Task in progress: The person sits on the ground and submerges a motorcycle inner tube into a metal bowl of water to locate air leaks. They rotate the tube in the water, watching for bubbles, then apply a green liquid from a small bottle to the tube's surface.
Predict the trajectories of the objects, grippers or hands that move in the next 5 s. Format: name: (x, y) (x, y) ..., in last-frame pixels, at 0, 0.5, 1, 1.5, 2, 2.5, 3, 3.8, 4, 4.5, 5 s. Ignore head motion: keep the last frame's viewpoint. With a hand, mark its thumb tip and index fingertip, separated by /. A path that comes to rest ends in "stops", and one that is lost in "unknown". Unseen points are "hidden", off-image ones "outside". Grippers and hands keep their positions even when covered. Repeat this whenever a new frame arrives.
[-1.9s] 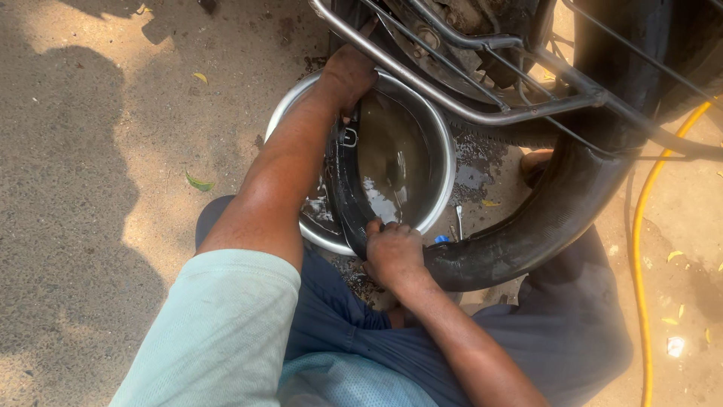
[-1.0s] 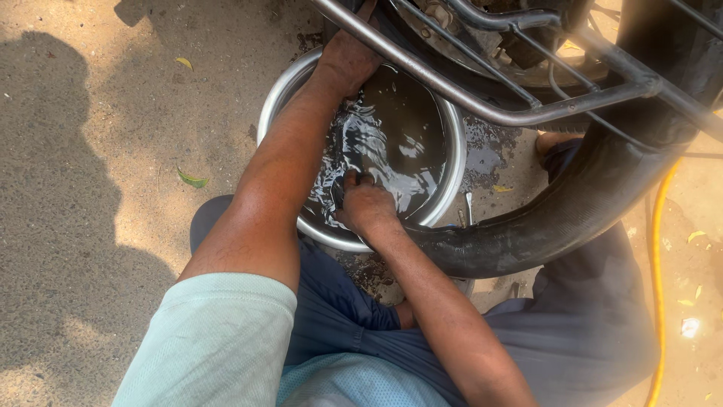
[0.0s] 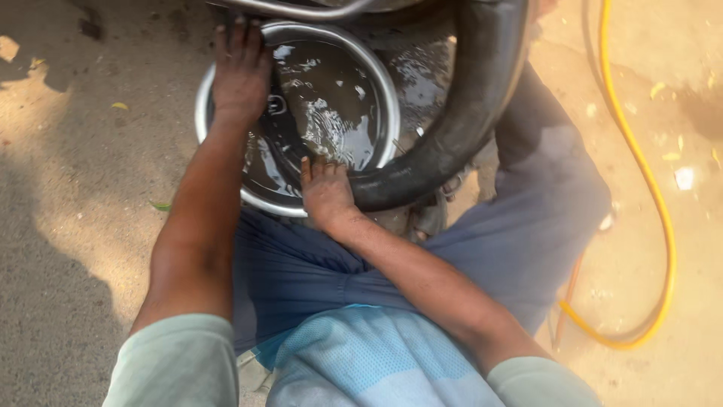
black rubber inner tube: (412, 179) (332, 171) (353, 146) (348, 151) (346, 152) (404, 157) (422, 179) (440, 140) (446, 144) (442, 148) (449, 141)
green-handled screwdriver: hidden hidden hidden hidden hidden hidden hidden (686, 154) (458, 110) (397, 109) (379, 108)
clear plastic repair kit box: hidden (533, 244) (533, 244) (519, 272) (545, 307) (577, 335) (577, 335) hidden hidden hidden hidden
pressure gauge with yellow air hose: (667, 237) (667, 237) (667, 237) (587, 234) (594, 269) (582, 285) stops
left hand: (260, 62)/(257, 44) (332, 178)/(319, 135) (397, 195)/(380, 130) (393, 215)/(378, 133) (394, 213)/(379, 138) (394, 232)/(375, 168) outside (408, 134)/(414, 133) (406, 143)/(415, 131) (402, 152)/(410, 135) (409, 149)/(417, 139)
right hand: (309, 192)/(303, 149) (425, 316)/(423, 274) (573, 249)/(586, 254) (530, 223)/(527, 222) (537, 249)/(549, 244) (477, 228)/(477, 223) (500, 204)/(504, 199) (664, 164)/(697, 141) (465, 127)/(468, 60) (401, 121)/(376, 76) (370, 110)/(365, 92)

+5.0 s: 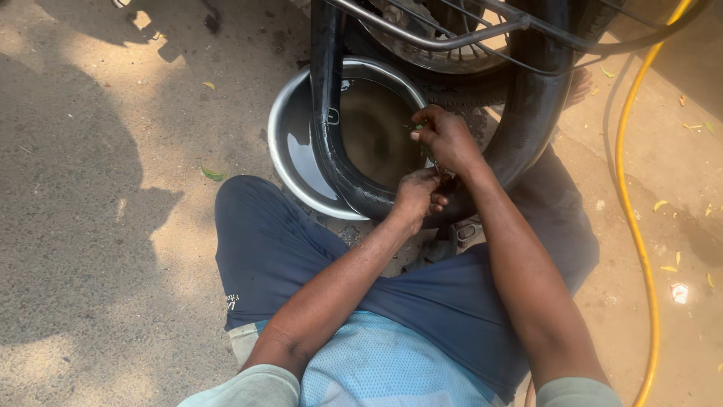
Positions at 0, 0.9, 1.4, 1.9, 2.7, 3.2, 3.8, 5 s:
black rubber inner tube: (469, 194) hidden hidden (333, 105) (424, 212) (427, 208) (430, 204) (435, 206)
green-handled screwdriver: (423, 136) hidden hidden hidden hidden (415, 151) (418, 142) (416, 140)

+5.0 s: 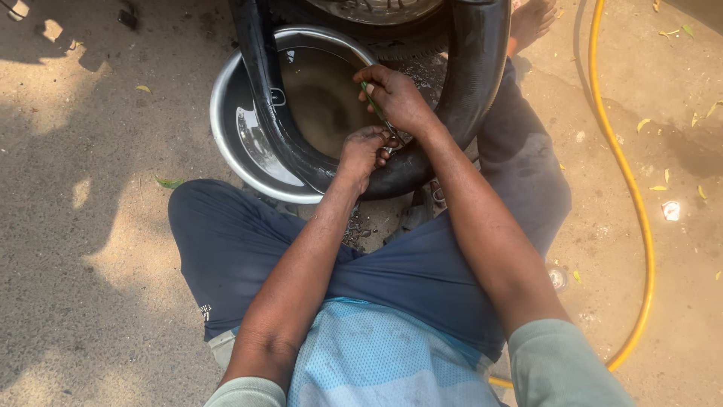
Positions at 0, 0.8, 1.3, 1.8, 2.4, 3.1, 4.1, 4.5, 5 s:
black rubber inner tube: (416, 167) (410, 172) (437, 147) (471, 147) (487, 152) (462, 176) outside outside (353, 104)
round metal bowl: (300, 113) (300, 113) (286, 114) (241, 100) (247, 98) (235, 156) stops
green-handled screwdriver: (374, 103) (375, 116) (243, 111) (259, 121) (274, 125) hidden hidden hidden hidden
left hand: (384, 135)/(390, 133) (369, 127)/(370, 126) (239, 116)/(239, 114) (246, 124)/(249, 120) (259, 132)/(263, 128) (286, 160)/(310, 162) outside outside (197, 44)/outside
right hand: (368, 86)/(357, 79) (371, 100)/(371, 87) (352, 191)/(359, 140) (381, 195)/(377, 154) (405, 185)/(409, 145) (357, 243)/(352, 204) outside outside (345, 123)/(357, 77)

